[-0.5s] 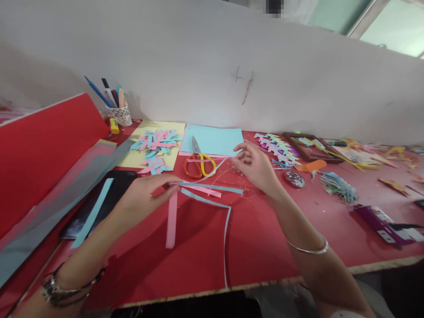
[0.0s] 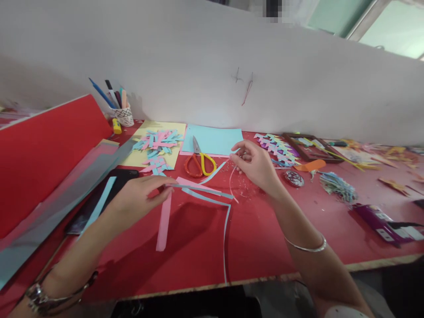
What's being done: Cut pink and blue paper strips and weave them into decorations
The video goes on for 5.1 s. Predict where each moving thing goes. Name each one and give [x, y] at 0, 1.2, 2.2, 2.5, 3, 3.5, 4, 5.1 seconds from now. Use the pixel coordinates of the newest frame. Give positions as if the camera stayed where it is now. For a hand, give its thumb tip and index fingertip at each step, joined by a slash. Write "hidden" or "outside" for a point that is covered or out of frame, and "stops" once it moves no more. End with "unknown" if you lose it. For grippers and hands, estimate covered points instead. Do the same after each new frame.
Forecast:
bunch of blue and pink paper strips: [189, 187] [184, 193] [180, 188] [178, 185] [183, 189] [183, 192] [195, 191] [185, 187]
thin pink paper strips: [233, 171] [228, 167] [228, 171] [224, 172] [228, 171] [226, 172] [211, 172] [217, 171]
left hand: [172, 186]/[177, 186] [166, 194]/[171, 194] [160, 194]/[164, 192] [156, 195]/[161, 191] [165, 198]/[172, 194] [164, 198]/[169, 195] [176, 196]/[181, 193] [168, 187]/[172, 184]
right hand: [232, 157]/[232, 154] [231, 153]/[234, 156] [234, 154]/[238, 158] [236, 153]/[240, 156] [234, 153]/[239, 155] [234, 155]/[238, 158] [221, 167]/[220, 164] [236, 157]/[236, 161]

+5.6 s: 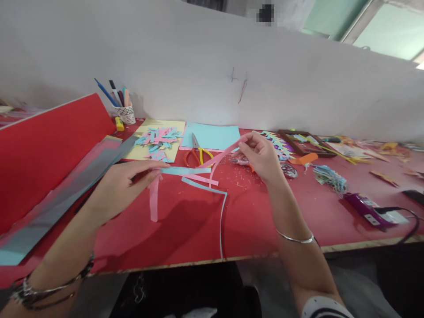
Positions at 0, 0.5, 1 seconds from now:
bunch of blue and pink paper strips: [178, 170] [174, 173] [187, 180]
thin pink paper strips: [223, 154] [231, 148] [207, 153]
left hand: [159, 171]/[165, 168] [160, 172]/[164, 174] [172, 177]/[178, 178]
right hand: [238, 142]/[242, 144] [250, 132]/[251, 136] [217, 144]/[220, 145]

